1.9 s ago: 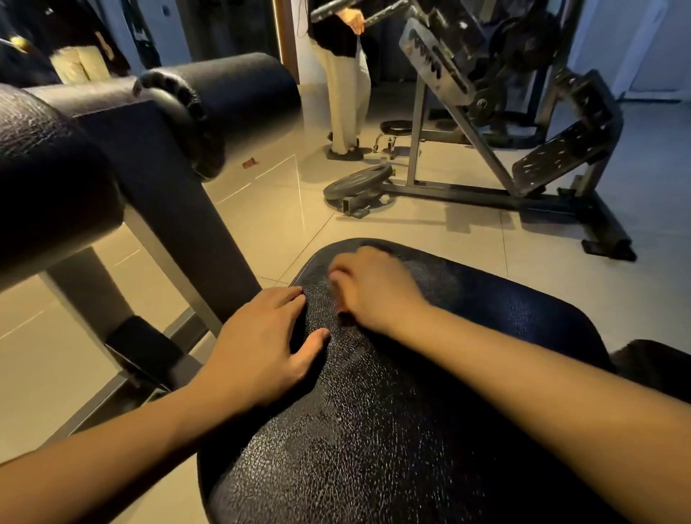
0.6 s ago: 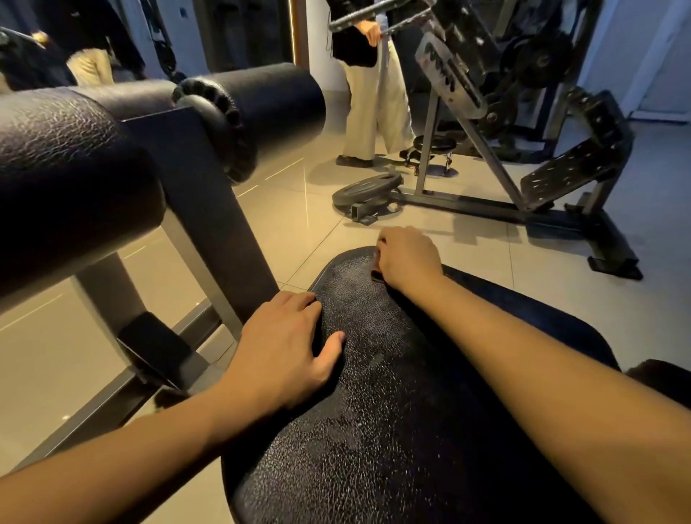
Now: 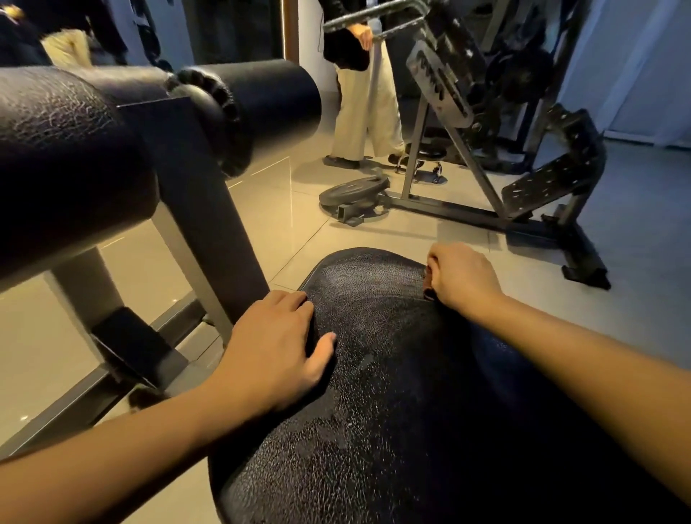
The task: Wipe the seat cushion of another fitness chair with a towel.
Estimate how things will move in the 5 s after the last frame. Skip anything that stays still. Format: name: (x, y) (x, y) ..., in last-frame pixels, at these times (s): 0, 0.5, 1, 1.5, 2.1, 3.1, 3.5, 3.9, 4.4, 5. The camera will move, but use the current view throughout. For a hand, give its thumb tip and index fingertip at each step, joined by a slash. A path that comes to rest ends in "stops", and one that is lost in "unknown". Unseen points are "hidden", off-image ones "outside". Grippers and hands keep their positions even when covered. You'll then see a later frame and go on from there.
dark red towel: (429, 283) (405, 277) (329, 274) (412, 287) (423, 291) (432, 299) (372, 305) (468, 299) (440, 285) (393, 298)
left hand: (335, 332)/(305, 326) (332, 333)/(307, 321) (335, 333)/(306, 325) (337, 331)/(308, 323) (337, 333)/(308, 326) (337, 332)/(315, 307) (337, 331)/(317, 304) (336, 331)/(314, 312) stops
right hand: (434, 262)/(430, 272) (408, 255)/(407, 266) (332, 249)/(331, 257) (415, 261)/(413, 272) (427, 268)/(430, 275) (431, 270)/(427, 274) (372, 274)/(366, 277) (470, 279)/(472, 260) (446, 298)/(452, 285) (402, 305)/(401, 297)

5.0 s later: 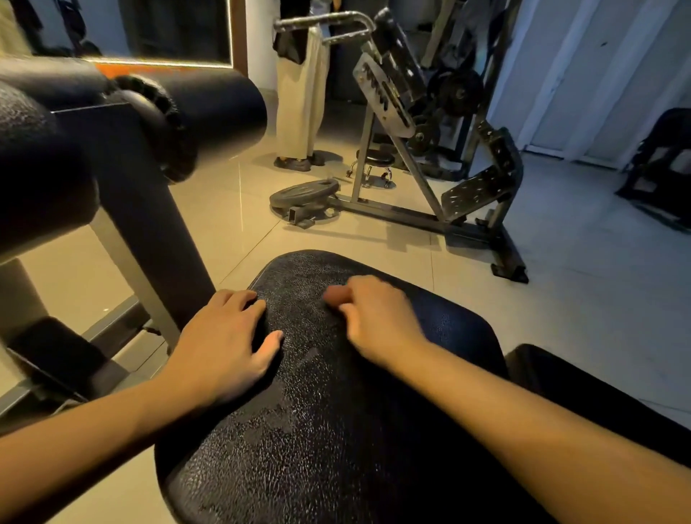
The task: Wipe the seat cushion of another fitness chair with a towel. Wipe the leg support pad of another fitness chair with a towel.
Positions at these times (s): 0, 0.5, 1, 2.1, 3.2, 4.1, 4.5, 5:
dark red towel: (337, 296) (311, 288) (286, 280) (322, 255) (333, 280) (594, 479) outside outside
left hand: (285, 330)/(263, 311) (286, 330)/(267, 307) (284, 330)/(263, 313) (284, 329)/(266, 310) (287, 325)/(265, 310) (612, 501)/(566, 395) outside outside
right hand: (346, 302)/(345, 295) (320, 292)/(311, 283) (298, 282)/(295, 280) (327, 244)/(335, 239) (339, 280)/(349, 272) (595, 416)/(568, 404) outside outside

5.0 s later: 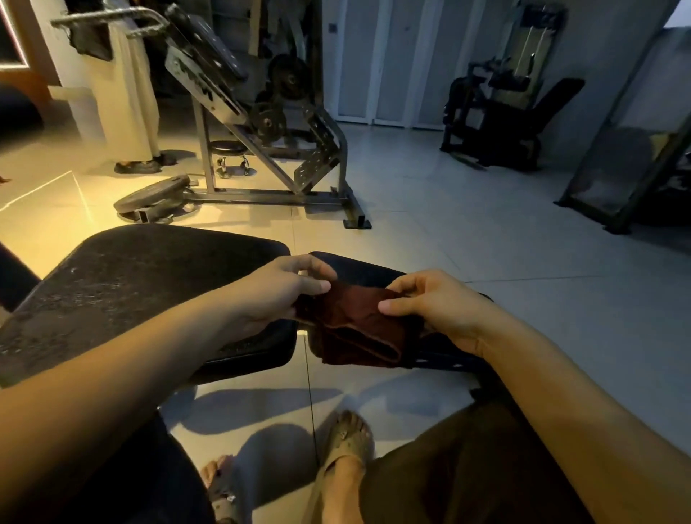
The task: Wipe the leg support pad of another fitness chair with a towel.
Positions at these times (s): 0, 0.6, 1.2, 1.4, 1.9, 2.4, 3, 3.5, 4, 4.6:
dark red towel: (360, 323) (435, 336) (483, 353) (494, 335) (489, 325) (467, 328) (460, 341) (451, 360) (447, 352) (448, 348)
left hand: (327, 284)/(337, 280) (414, 301)/(417, 306) (435, 295)/(429, 301) (442, 312)/(437, 354) (462, 303)/(458, 331) (442, 304)/(443, 281) (442, 326)/(437, 327) (428, 336)/(439, 327) (433, 323)/(434, 323) (450, 355)/(453, 343)
right hand: (380, 303)/(374, 304) (447, 317)/(434, 312) (494, 317)/(480, 323) (510, 306)/(491, 304) (521, 304)/(500, 294) (505, 315)/(498, 320) (486, 333)/(491, 338) (472, 336)/(459, 344) (471, 340)/(453, 334) (454, 329)/(457, 323)

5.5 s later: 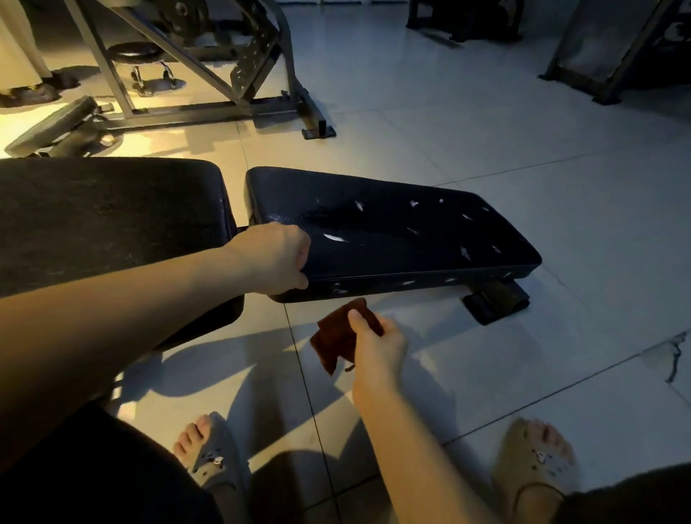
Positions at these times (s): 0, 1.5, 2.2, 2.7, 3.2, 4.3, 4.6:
dark red towel: (341, 334) (295, 322) (306, 318) (334, 316) (310, 330) (316, 324) (303, 329)
left hand: (307, 280)/(301, 267) (307, 276)/(307, 237) stops
right hand: (355, 314)/(364, 312) (317, 292)/(323, 289) (326, 290)/(330, 286) (345, 285)/(352, 282) (319, 289)/(325, 290) (327, 285)/(332, 285) (316, 289)/(320, 289)

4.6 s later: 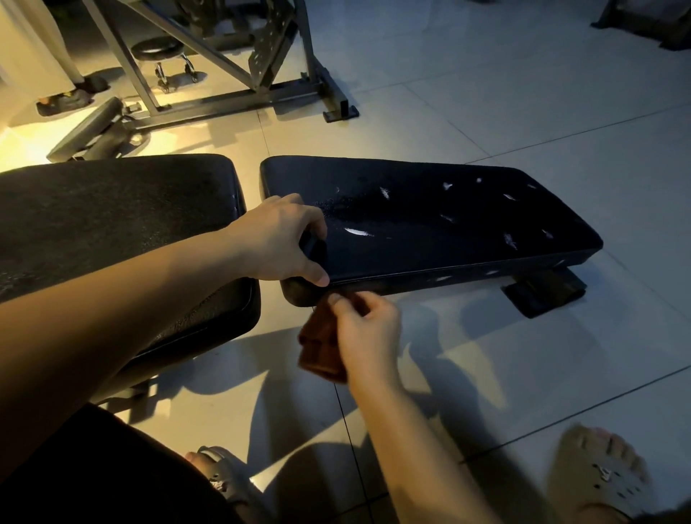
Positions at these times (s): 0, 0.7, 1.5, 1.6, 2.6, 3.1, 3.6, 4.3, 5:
dark red towel: (325, 337) (414, 310) (340, 322) (379, 317) (367, 317) (399, 315) (349, 336) (413, 306) (437, 304)
left hand: (331, 277)/(325, 234) (334, 277)/(327, 236) (338, 274)/(329, 235) (338, 274)/(329, 235) (333, 267)/(329, 235) (354, 278)/(348, 239) (352, 279)/(346, 239) (352, 277)/(346, 241) (383, 276)/(380, 238)
right hand: (338, 292)/(342, 293) (434, 283)/(440, 286) (341, 302)/(355, 292) (391, 295)/(407, 291) (387, 296)/(398, 294) (415, 292)/(422, 291) (362, 294)/(367, 295) (423, 290)/(442, 285) (450, 282)/(460, 276)

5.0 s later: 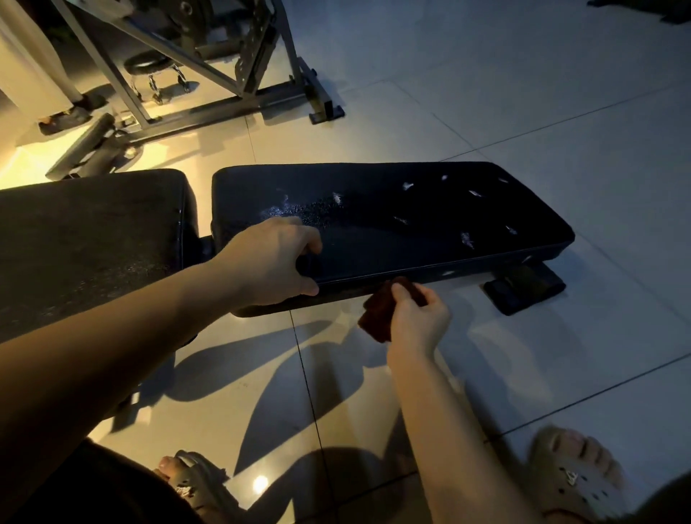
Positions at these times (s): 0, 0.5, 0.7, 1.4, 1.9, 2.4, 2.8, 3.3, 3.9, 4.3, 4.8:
dark red towel: (385, 309) (376, 315) (377, 318) (360, 322) (383, 313) (401, 304) (392, 312) (383, 308) (358, 321) (350, 324) (379, 326)
left hand: (321, 284)/(321, 246) (340, 279)/(342, 246) (345, 274)/(345, 243) (336, 279)/(331, 259) stops
right hand: (398, 286)/(408, 279) (392, 285)/(396, 278) (392, 284)/(396, 281) (375, 285)/(379, 281) (398, 282)/(402, 282) (416, 278)/(419, 278) (405, 284)/(409, 284) (401, 280)/(404, 280) (369, 285)/(374, 282) (369, 287)/(374, 285) (397, 311)/(404, 312)

